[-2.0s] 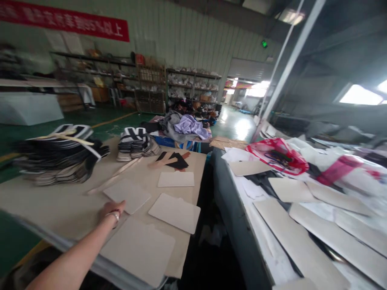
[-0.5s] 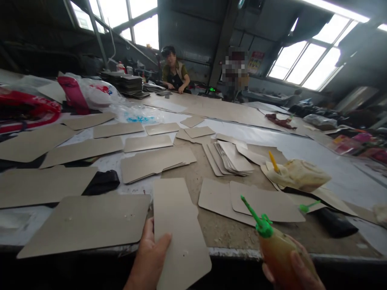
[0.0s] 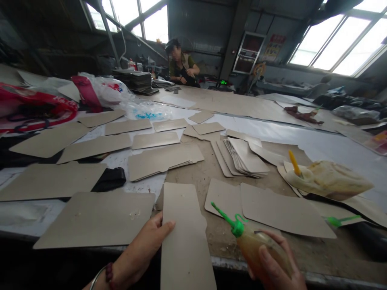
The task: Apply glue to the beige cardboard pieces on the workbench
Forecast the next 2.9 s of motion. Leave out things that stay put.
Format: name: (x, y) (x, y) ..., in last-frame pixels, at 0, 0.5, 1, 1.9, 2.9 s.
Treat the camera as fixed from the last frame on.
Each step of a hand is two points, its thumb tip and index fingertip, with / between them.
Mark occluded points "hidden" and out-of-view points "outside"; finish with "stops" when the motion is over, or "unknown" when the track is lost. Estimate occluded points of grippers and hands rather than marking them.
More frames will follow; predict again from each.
glue bottle with green nozzle: hidden (234, 226) (215, 205) (215, 207) (232, 234)
beige cardboard piece with tab: (186, 240) (184, 232) (180, 225) (182, 227) (185, 239)

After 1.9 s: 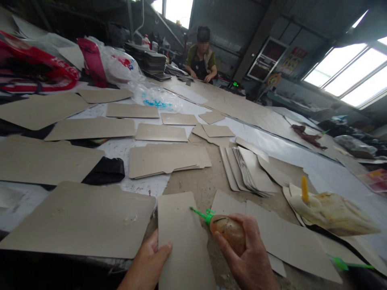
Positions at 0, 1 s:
glue bottle with green nozzle: (227, 231) (247, 271)
beige cardboard piece with tab: (183, 243) (187, 263)
left hand: (175, 239)/(175, 226) (183, 243)/(177, 224)
right hand: (222, 231)/(229, 220) (242, 271)/(248, 255)

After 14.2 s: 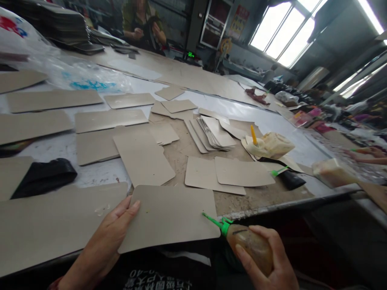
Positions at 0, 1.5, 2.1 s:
glue bottle with green nozzle: (249, 246) hidden (199, 229)
beige cardboard piece with tab: (171, 216) (167, 224) (165, 224)
left hand: (147, 206)/(145, 194) (144, 211)/(152, 202) (141, 211)/(149, 202)

